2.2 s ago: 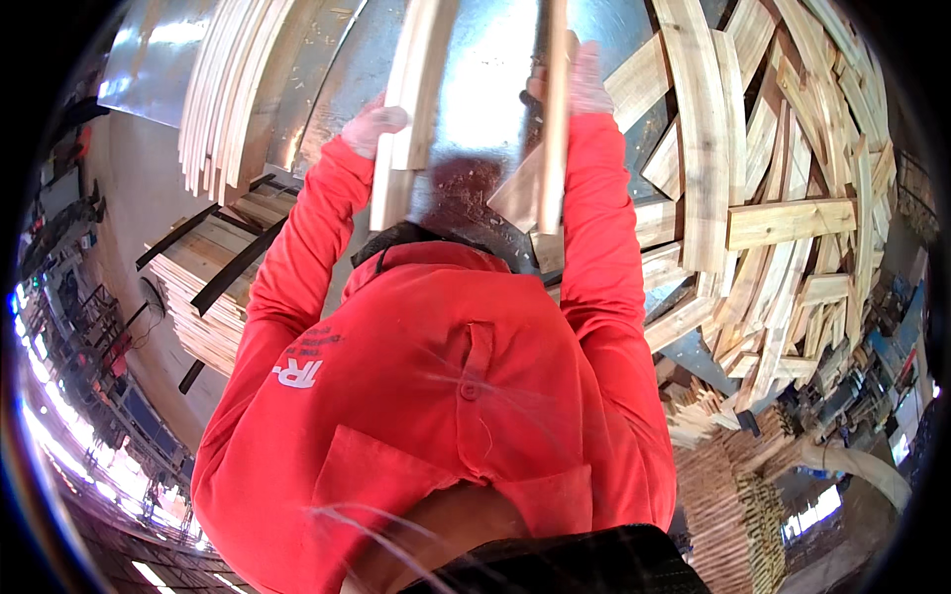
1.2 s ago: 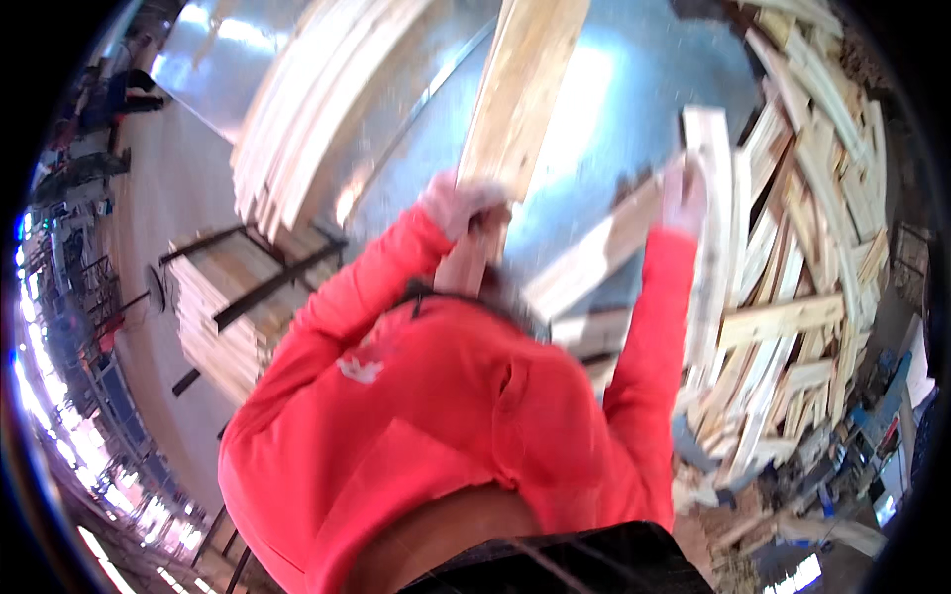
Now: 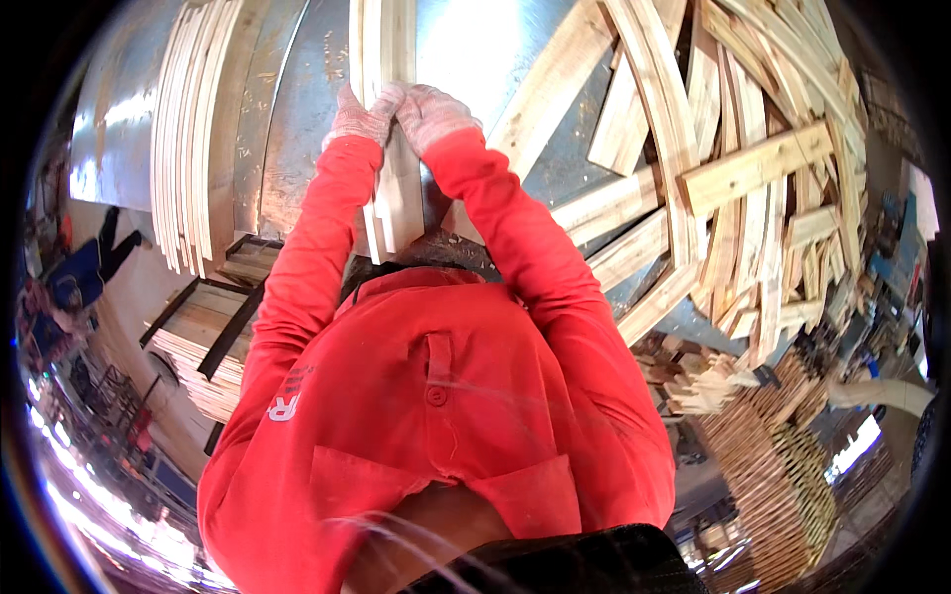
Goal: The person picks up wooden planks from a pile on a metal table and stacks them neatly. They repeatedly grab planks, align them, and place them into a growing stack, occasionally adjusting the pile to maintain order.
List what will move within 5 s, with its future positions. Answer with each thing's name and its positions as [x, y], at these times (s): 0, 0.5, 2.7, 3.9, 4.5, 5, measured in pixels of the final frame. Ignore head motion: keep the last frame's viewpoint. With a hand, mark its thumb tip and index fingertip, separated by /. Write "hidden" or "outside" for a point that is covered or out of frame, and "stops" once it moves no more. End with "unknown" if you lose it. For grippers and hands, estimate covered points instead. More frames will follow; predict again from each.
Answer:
bunch of wooden planks: [377, 111] [369, 89] [377, 78] [220, 143] stops
pale wooden plank: [400, 119] [422, 99] [373, 82] hidden hidden hidden
long light wooden plank: hidden hidden hidden [176, 144] [163, 174] [157, 343]
left hand: [398, 92]/[352, 87] [408, 120]/[351, 84] [351, 118]/[361, 137] [165, 275]/[179, 266] [174, 313]/[192, 292] [226, 413]/[229, 404]
right hand: [411, 93]/[439, 72] [431, 116]/[441, 92] [350, 132]/[395, 67] [212, 13]/outside unknown

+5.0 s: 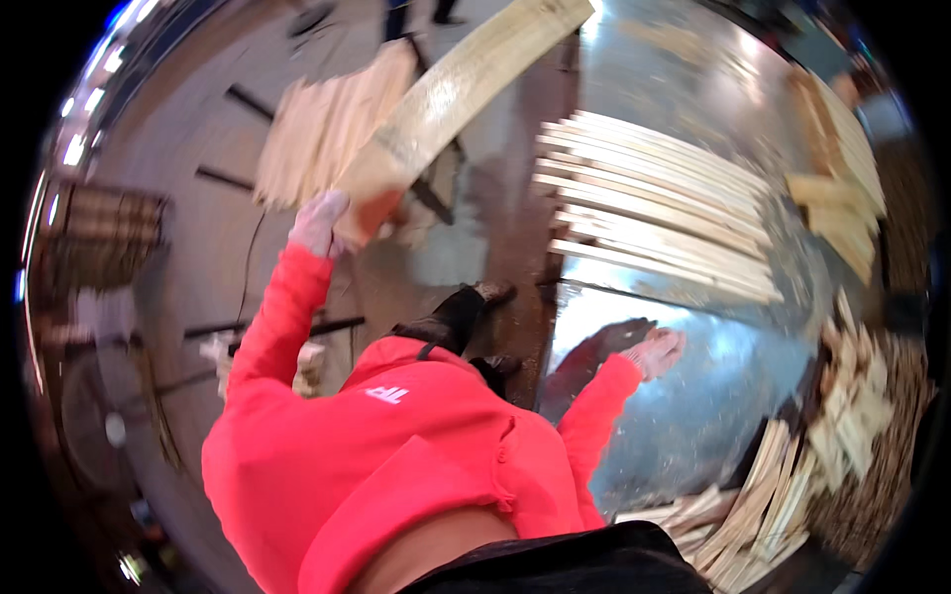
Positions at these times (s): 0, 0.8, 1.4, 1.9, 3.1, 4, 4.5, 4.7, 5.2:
long light wooden plank: [449, 101] [346, 148] hidden hidden hidden hidden hidden hidden hidden
tan wooden plank: hidden hidden [678, 471] [630, 445] [654, 352] [662, 274] stops
knotty orange-toned plank: hidden hidden [712, 474] [712, 474] [638, 499] [653, 296] [660, 275] [575, 212] [526, 216]
left hand: [337, 199]/[343, 199] [340, 218]/[338, 207] [453, 311]/[458, 304] [616, 460]/[613, 464] [579, 372]/[599, 337] [597, 250]/[602, 247] [598, 265]/[621, 234] [546, 240]/[552, 233] [519, 228]/[525, 226]
right hand: [675, 334]/[673, 328] [531, 303]/[538, 299] [671, 500]/[705, 501] [659, 481]/[688, 467] [596, 532]/[636, 537] [644, 280]/[659, 291] [671, 289]/[684, 238] [787, 273]/[820, 285] [777, 269]/[791, 280]

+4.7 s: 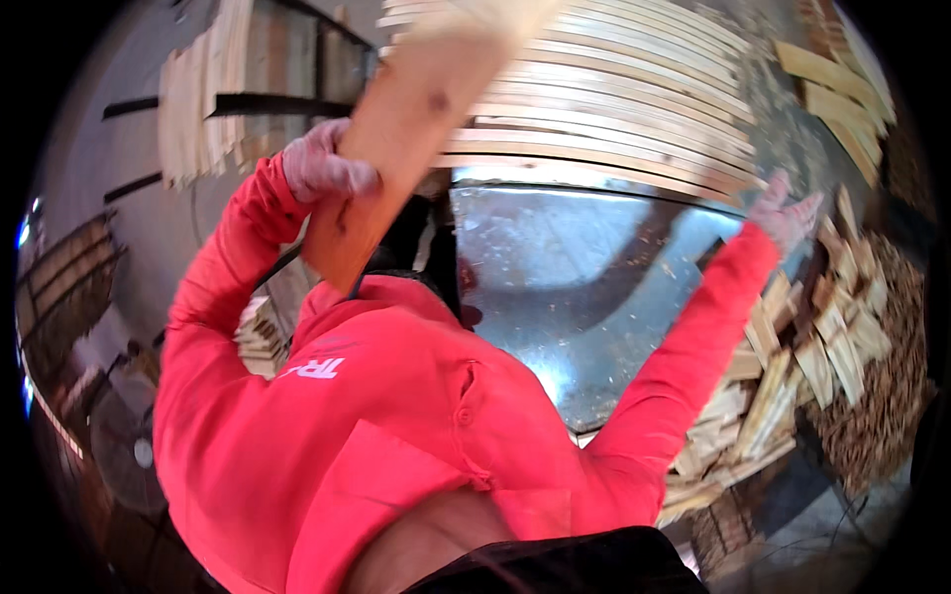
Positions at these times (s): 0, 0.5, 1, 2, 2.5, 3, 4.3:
knotty orange-toned plank: [419, 119] [390, 124] [407, 127] [482, 135] [120, 245] [213, 126] hidden
left hand: [371, 178]/[397, 153] [378, 146]/[395, 134] [390, 143]/[410, 132] [389, 283]/[394, 227] [148, 245]/[138, 244] [229, 135]/[220, 134] [395, 41]/[412, 48]
right hand: [774, 169]/[818, 193] [759, 155]/[778, 169] [745, 146]/[770, 165] outside [356, 51]/[366, 33] [298, 207]/[299, 196] [738, 91]/[757, 101]

